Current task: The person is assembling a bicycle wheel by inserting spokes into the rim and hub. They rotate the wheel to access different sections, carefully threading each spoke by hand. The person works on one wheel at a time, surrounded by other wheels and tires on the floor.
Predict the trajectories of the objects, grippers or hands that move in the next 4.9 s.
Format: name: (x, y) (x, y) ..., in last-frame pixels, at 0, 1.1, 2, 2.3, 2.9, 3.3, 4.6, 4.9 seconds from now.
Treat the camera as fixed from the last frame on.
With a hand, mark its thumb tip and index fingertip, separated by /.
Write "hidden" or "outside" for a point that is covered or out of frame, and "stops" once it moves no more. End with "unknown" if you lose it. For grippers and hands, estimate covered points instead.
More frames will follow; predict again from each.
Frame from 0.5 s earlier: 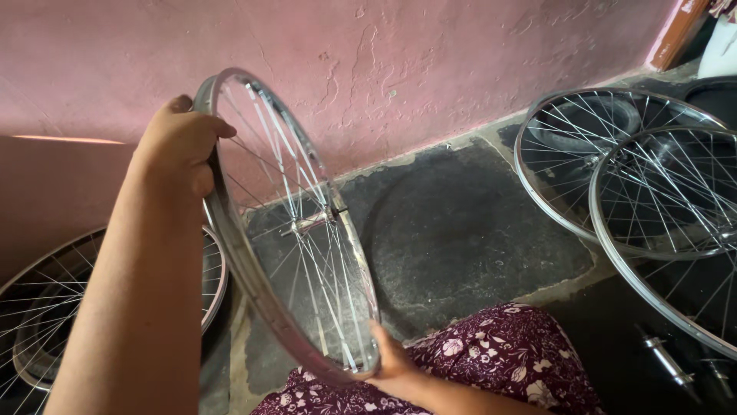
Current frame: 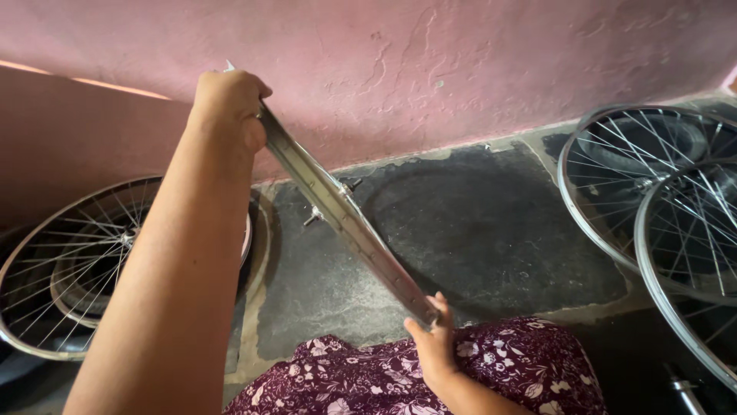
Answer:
silver spoked bicycle wheel: (333, 203) (348, 193) (380, 211) (426, 261) (412, 294) (406, 290) (405, 278) (404, 275)
left hand: (267, 83)/(260, 89) (305, 81)/(267, 28) (336, 125)/(323, 95) (406, 273)/(415, 236) outside/(458, 394) outside/(452, 393) (435, 412)/(448, 390) (298, 404)/(290, 380)
right hand: (405, 323)/(428, 295) (403, 333)/(393, 317) (397, 326)/(394, 309) (491, 330)/(475, 295) (499, 399)/(476, 365) (493, 394)/(465, 362) (469, 377)/(460, 348) (463, 378)/(463, 341)

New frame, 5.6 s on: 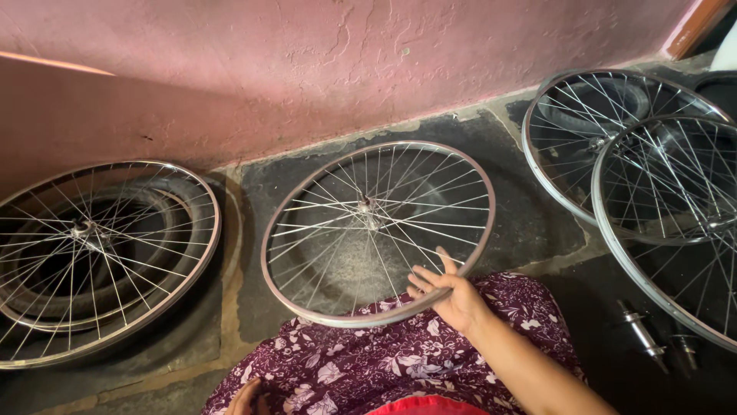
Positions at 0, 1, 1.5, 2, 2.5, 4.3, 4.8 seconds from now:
silver spoked bicycle wheel: (370, 216) (366, 212) (370, 213) (368, 214) (368, 214) (397, 174) (421, 166)
left hand: (262, 376)/(255, 365) (257, 380)/(256, 370) (263, 369)/(260, 361) (254, 383)/(255, 377) (254, 392)/(256, 383) unknown
right hand: (434, 279)/(440, 250) (429, 272)/(435, 245) (433, 275)/(441, 241) (433, 270)/(444, 248) (432, 274)/(441, 245) (448, 166)/(452, 172) (482, 57)/(487, 59)

